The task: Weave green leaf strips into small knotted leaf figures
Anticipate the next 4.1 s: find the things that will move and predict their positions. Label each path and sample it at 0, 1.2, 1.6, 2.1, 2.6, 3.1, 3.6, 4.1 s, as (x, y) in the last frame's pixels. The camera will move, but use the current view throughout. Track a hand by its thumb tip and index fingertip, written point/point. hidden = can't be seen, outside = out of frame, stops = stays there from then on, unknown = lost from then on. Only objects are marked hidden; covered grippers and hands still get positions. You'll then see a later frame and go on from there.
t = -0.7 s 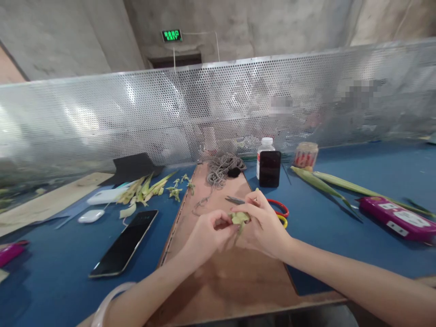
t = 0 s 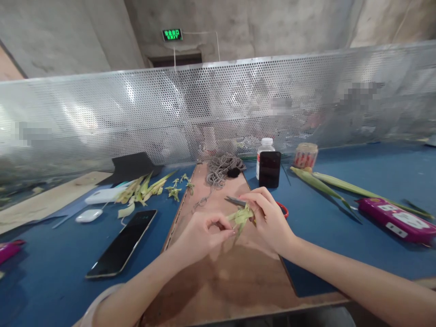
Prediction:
knotted green leaf figure: (242, 216) (235, 222) (231, 219) (232, 218) (231, 217) (229, 218) stops
left hand: (230, 230)/(230, 234) (238, 234)/(233, 211) (235, 230)/(229, 210) (231, 229)/(229, 211) (230, 226)/(224, 214) (227, 212)/(224, 217) (221, 206)/(219, 214) (222, 209)/(220, 215)
right hand: (251, 201)/(239, 199) (245, 208)/(234, 203) (235, 216)/(235, 210) (239, 213)/(242, 214) (239, 209)/(245, 211) (235, 219)/(235, 221) (237, 222)/(232, 227) (235, 224)/(235, 232)

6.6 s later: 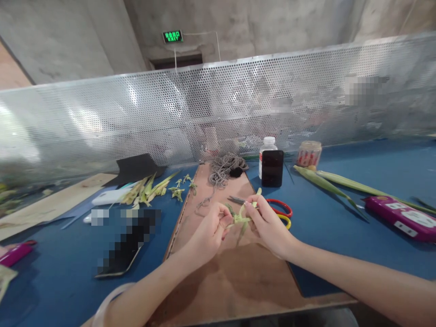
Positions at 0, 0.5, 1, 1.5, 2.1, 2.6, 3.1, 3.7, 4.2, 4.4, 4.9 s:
left hand: (231, 214)/(229, 221) (230, 216)/(229, 221) (230, 212)/(231, 218) (225, 208)/(228, 214) (238, 220)/(237, 213) (241, 225)/(237, 217) (234, 218)/(233, 220) (234, 216)/(228, 214) (235, 219)/(230, 217) (236, 219)/(232, 216) (230, 210)/(229, 218)
right hand: (245, 204)/(245, 207) (240, 209)/(246, 216) (246, 205)/(249, 213) (247, 205)/(250, 213) (245, 209)/(245, 214) (247, 211)/(248, 216) (242, 218)/(237, 212) (242, 215)/(240, 217) (243, 221)/(238, 222) stops

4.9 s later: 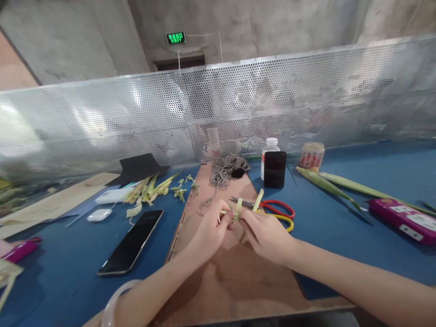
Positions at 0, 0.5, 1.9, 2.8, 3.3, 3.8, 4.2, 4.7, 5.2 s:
left hand: (233, 210)/(232, 219) (232, 211)/(232, 218) (228, 208)/(228, 218) (230, 216)/(232, 218) (223, 214)/(229, 216) (236, 220)/(235, 226) (230, 217)/(233, 221) stops
right hand: (245, 224)/(240, 225) (244, 224)/(242, 225) (245, 213)/(234, 207) (243, 218)/(247, 225) (245, 221)/(251, 228) (246, 219)/(249, 226) (247, 216)/(238, 208) (249, 217)/(244, 222) (248, 214)/(247, 220)

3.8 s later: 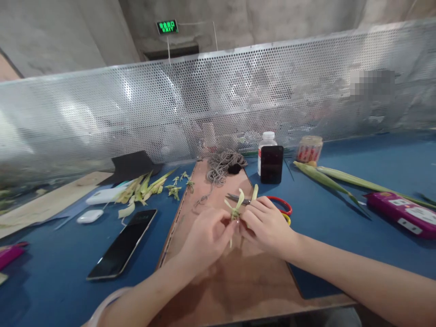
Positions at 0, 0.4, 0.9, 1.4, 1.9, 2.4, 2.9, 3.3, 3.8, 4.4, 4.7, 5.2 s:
knotted green leaf figure: (235, 213) (232, 212) (233, 218) (233, 212) (223, 212) (225, 219) (224, 218) (225, 221) (227, 223) (231, 214) (231, 215) (233, 221)
left hand: (231, 219)/(230, 225) (225, 216)/(228, 220) (224, 219)/(232, 219) (224, 216)/(229, 212) (222, 202)/(226, 208) (223, 208)/(225, 219) (221, 207)/(222, 216) (224, 210)/(223, 222) (227, 211)/(224, 217) (222, 212)/(227, 212) (221, 212)/(226, 212) (226, 214)/(223, 215)
right hand: (241, 217)/(245, 224) (242, 214)/(233, 206) (245, 216)/(240, 220) (244, 212)/(242, 219) (237, 220)/(239, 221) (238, 237)/(241, 247) (241, 238)/(251, 249) (238, 237)/(244, 247) (234, 224)/(235, 224) (241, 217)/(239, 223) (240, 218)/(238, 219) (240, 226)/(227, 217)

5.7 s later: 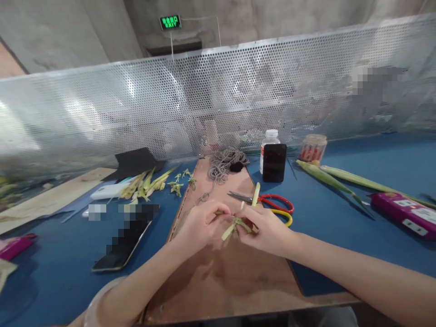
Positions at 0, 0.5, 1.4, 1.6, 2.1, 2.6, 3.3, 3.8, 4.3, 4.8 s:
knotted green leaf figure: (236, 222) (238, 208) (232, 209) (233, 211) (234, 212) (232, 209) (230, 216) (235, 211) (230, 212) (232, 216)
left hand: (228, 215)/(230, 216) (223, 208)/(221, 189) (220, 204)/(227, 208) (220, 205)/(227, 209) (219, 206)/(226, 209) (226, 212)/(228, 215) (212, 218)/(225, 222) (216, 212)/(225, 205) (218, 214)/(226, 213) (215, 218)/(227, 218)
right hand: (243, 226)/(237, 224) (241, 214)/(240, 211) (243, 207)/(237, 209) (243, 211)/(243, 219) (247, 216)/(250, 224) (245, 213)/(243, 219) (242, 216)/(242, 224) (244, 211)/(245, 223) (242, 209)/(232, 205) (245, 212)/(239, 215)

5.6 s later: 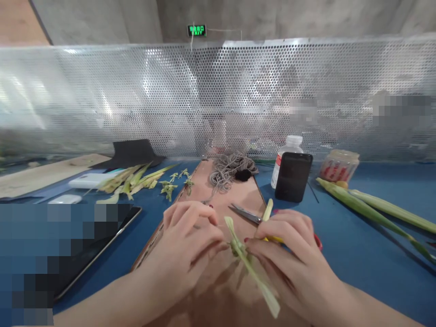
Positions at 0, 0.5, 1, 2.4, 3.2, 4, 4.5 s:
knotted green leaf figure: (238, 248) (242, 241) (237, 248) (234, 248) (224, 253) (222, 257) (223, 254)
left hand: (214, 240)/(221, 245) (230, 248)/(234, 263) (235, 263)/(235, 254) (240, 257)/(233, 263) (222, 229)/(216, 252) (218, 231)/(210, 253) (217, 228)/(210, 249)
right hand: (262, 248)/(246, 250) (258, 247)/(250, 250) (252, 258)/(245, 264) (249, 230)/(248, 247) (237, 275)/(248, 300) (240, 277)/(258, 303) (240, 274)/(260, 300)

